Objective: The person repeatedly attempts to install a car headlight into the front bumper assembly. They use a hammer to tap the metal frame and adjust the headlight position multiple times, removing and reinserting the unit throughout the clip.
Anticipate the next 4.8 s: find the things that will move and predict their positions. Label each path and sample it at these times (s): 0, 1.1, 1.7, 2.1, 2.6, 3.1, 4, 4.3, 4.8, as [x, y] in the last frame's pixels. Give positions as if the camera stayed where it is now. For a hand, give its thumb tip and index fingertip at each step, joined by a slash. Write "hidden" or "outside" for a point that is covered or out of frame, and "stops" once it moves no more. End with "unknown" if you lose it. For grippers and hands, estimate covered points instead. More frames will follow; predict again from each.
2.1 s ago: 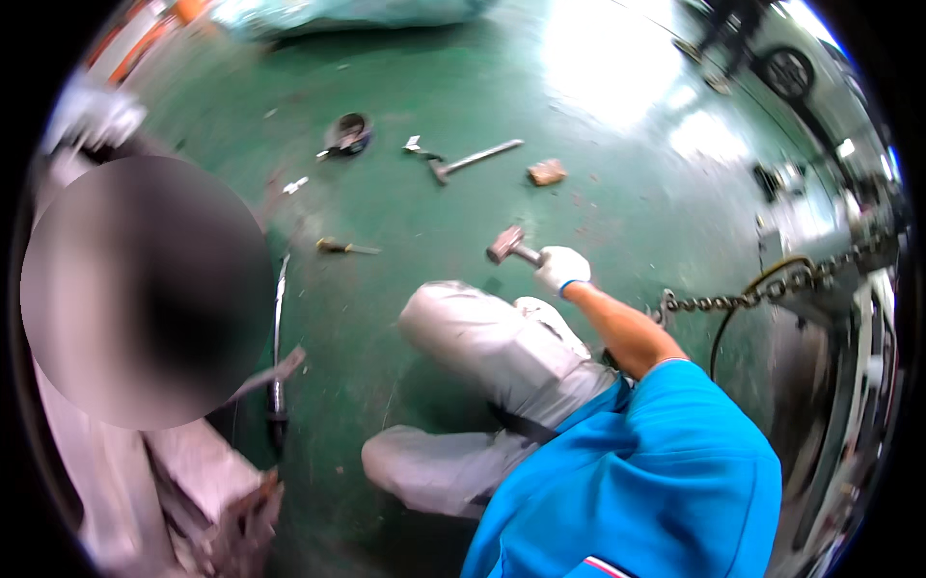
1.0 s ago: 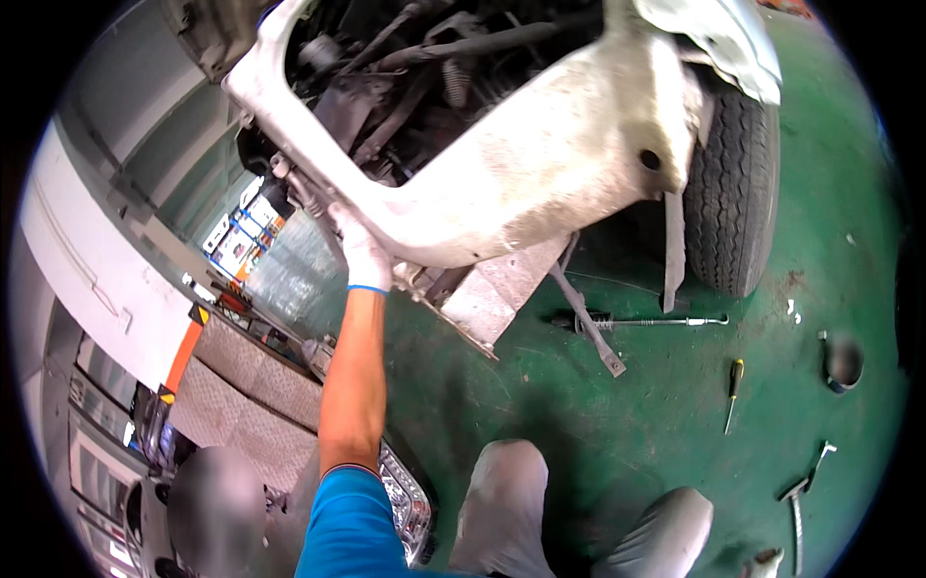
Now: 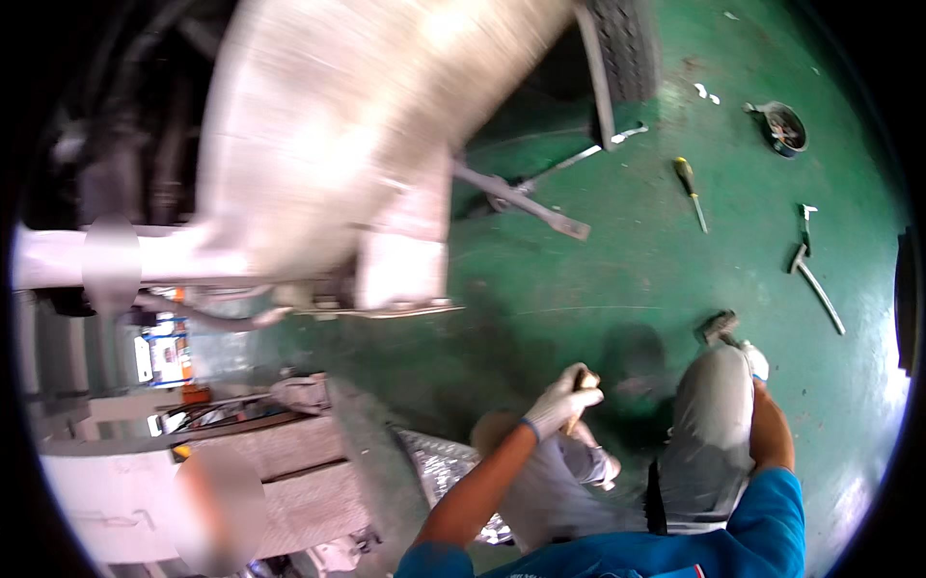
short sledgehammer with metal handle: [725, 334] [461, 559] outside [315, 558] [237, 417] [262, 421] [264, 492] outside [333, 542]
small wooden block: [583, 390] [427, 427] [517, 258] [467, 218] [493, 216] [492, 174] [527, 232] [530, 254] [534, 253]
left hand: [596, 395]/[589, 375] [336, 484]/[385, 511] [306, 366]/[335, 366] [248, 326]/[253, 378] [271, 335]/[270, 363] [264, 388]/[264, 408] [265, 336]/[272, 351] [261, 338]/[270, 347] [272, 351]/[277, 364]
right hand: [729, 356]/[740, 351] [450, 549]/[448, 552] outside/[345, 569] [283, 543]/[304, 536] [204, 386]/[228, 389] [227, 387]/[244, 390] [224, 462]/[253, 457] outside [306, 517]/[314, 510]

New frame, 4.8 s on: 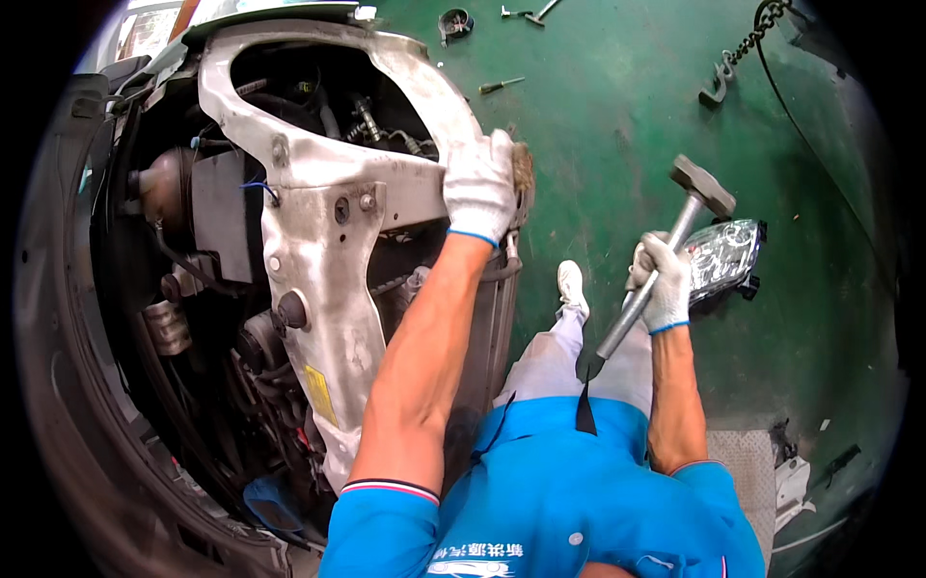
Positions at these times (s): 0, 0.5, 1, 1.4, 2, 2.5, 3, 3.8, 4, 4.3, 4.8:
short sledgehammer with metal handle: [680, 231] [690, 283] [681, 258] [569, 211] [820, 279] [740, 227] [673, 285] [831, 267] [870, 305] [594, 219] [731, 294]
small wooden block: [521, 168] [542, 157] [517, 137] [506, 139] [515, 140] [588, 183] [521, 167] [525, 155] [522, 159] [525, 162] [493, 165]
left hand: [504, 169]/[503, 142] [540, 151]/[530, 137] [510, 137]/[502, 121] [495, 147]/[493, 113] [497, 136]/[497, 115] [585, 203]/[580, 140] [519, 169]/[510, 148] [518, 151]/[505, 123] [515, 160]/[503, 130] [522, 160]/[511, 139] [554, 166]/[552, 136]
right hand: [651, 236]/[650, 240] [674, 286]/[673, 293] [662, 268]/[666, 282] [532, 241]/[543, 239] [819, 246]/[812, 263] [714, 227]/[715, 231] [657, 292]/[659, 300] [805, 268]/[804, 266] [873, 278]/[861, 293] [598, 231]/[602, 237] [718, 286]/[719, 300]

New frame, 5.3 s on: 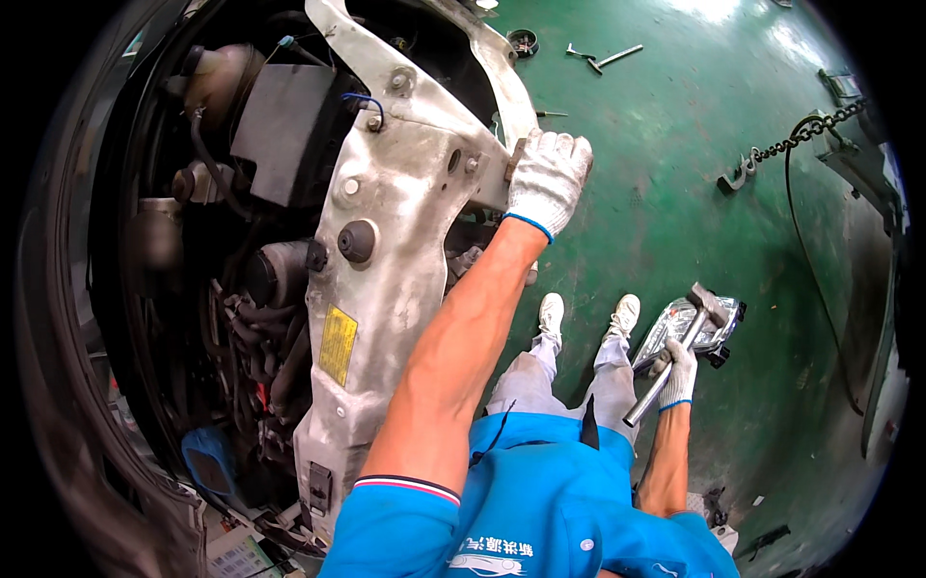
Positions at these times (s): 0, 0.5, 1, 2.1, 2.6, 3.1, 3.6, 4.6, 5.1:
short sledgehammer with metal handle: [689, 335] [609, 236] [831, 367] [696, 352] [688, 301] [666, 332] [674, 338] [590, 240] [598, 237]
small wooden block: [517, 159] [584, 168] [584, 174] [529, 152] [590, 178] [585, 136] [544, 141] [553, 158] [557, 161]
left hand: [579, 164]/[578, 153] [580, 165]/[581, 151] [576, 168]/[578, 155] [586, 164]/[584, 149] [590, 178]/[575, 134] [625, 138]/[587, 100] [550, 154]/[547, 129] [539, 163]/[554, 147] [544, 170]/[556, 149]
right hand: [671, 339]/[672, 344] [574, 257]/[583, 256] [850, 349]/[842, 354] [677, 351]/[677, 361] [664, 309]/[669, 312] [643, 337]/[646, 337] [657, 333]/[658, 335] [563, 261]/[564, 259] [572, 261]/[573, 261]

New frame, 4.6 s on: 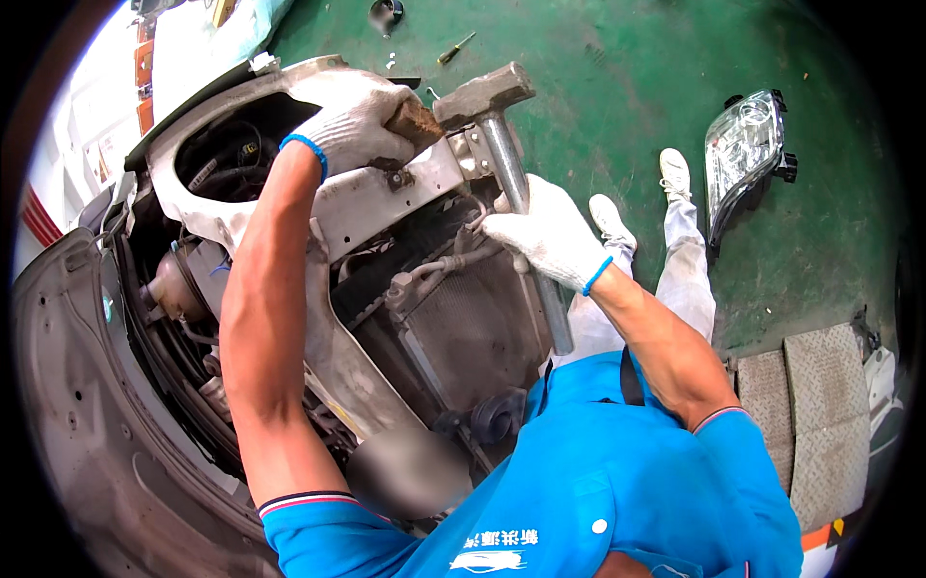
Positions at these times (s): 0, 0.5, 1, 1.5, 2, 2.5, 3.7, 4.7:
short sledgehammer with metal handle: [509, 173] [509, 169] [813, 149] [688, 146] [682, 145] [804, 162] [784, 198] outside
small wooden block: [414, 127] [413, 134] [426, 132] [427, 115] [417, 130] [430, 125] [636, 118] [539, 24]
left hand: [401, 148]/[408, 116] [409, 151]/[408, 118] [408, 153]/[403, 122] [417, 133]/[406, 106] [407, 152]/[400, 122] [412, 150]/[402, 122] [609, 102]/[590, 86] [651, 178]/[657, 201]
right hand: [489, 224]/[503, 210] [496, 218]/[510, 208] [843, 128]/[831, 127] [656, 149]/[659, 150] [650, 171]/[662, 164] [866, 146]/[843, 170] [775, 201]/[776, 207] outside

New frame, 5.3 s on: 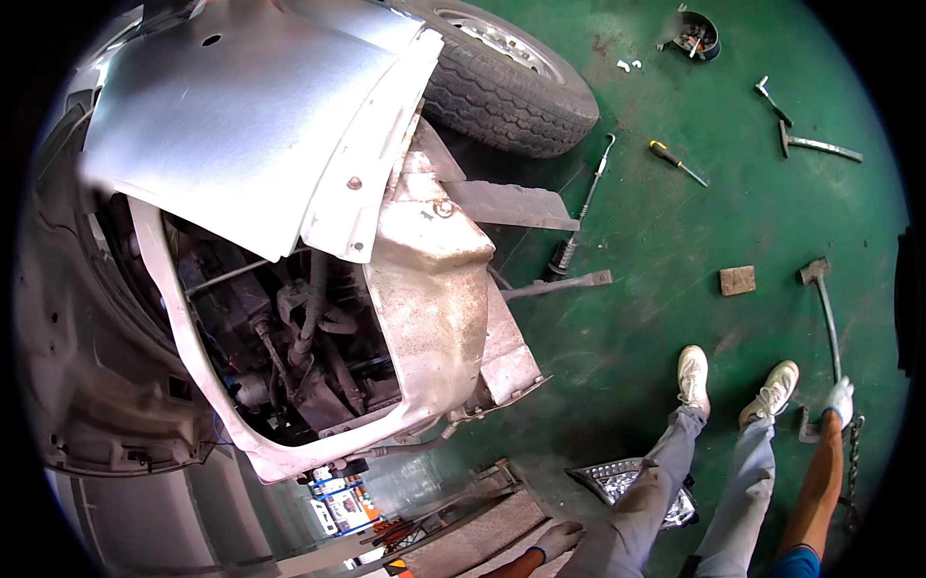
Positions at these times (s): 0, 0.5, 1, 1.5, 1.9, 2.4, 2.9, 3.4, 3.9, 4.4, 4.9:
car headlight unit: [634, 488] [634, 488] [634, 488] [643, 492] [639, 503] [591, 574] [600, 524] [622, 440] [502, 308] [458, 329] [342, 381]
left hand: [583, 533]/[581, 531] [613, 557]/[613, 551] [619, 541]/[611, 543] [620, 529]/[638, 524] [626, 543]/[634, 537] outside outside [394, 565]/[413, 556] [318, 485]/[330, 466] [289, 468]/[296, 453] [263, 491]/[282, 479]
right hand: [838, 391]/[844, 382] [780, 405]/[783, 401] [732, 437]/[739, 432] [669, 473]/[679, 464] [650, 469]/[668, 470] [646, 554]/[640, 552] [660, 542]/[629, 530] [699, 452]/[667, 456] [556, 318]/[494, 325] [498, 280]/[466, 305] [455, 335]/[443, 352]

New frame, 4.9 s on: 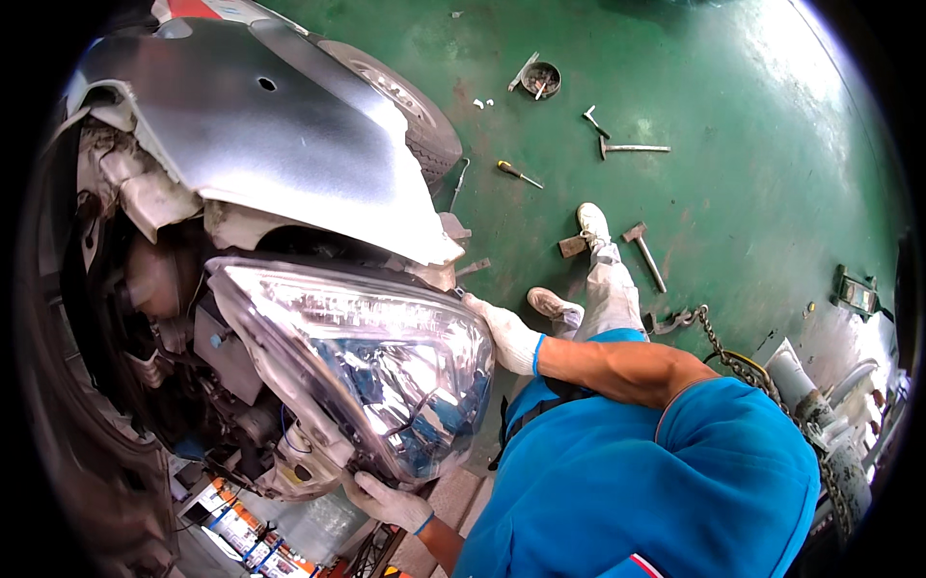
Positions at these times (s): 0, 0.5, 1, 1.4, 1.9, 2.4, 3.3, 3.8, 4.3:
car headlight unit: [373, 361] [343, 360] [328, 347] [323, 335] [330, 331] [326, 337] [374, 318] [399, 284] [398, 288]
left hand: [354, 475]/[344, 470] [332, 466]/[320, 461] [318, 454]/[303, 451] [321, 449]/[305, 444] [361, 451]/[291, 428] [307, 421]/[258, 392] [294, 258]/[219, 235] [296, 233]/[214, 228] [281, 206]/[214, 218]
right hand: [467, 295]/[450, 311] [444, 284]/[428, 307] [436, 277]/[418, 297] [439, 268]/[415, 286] [445, 279]/[412, 283] [440, 284]/[409, 279] [460, 260]/[426, 265] [471, 254]/[437, 263] [466, 256]/[436, 266]

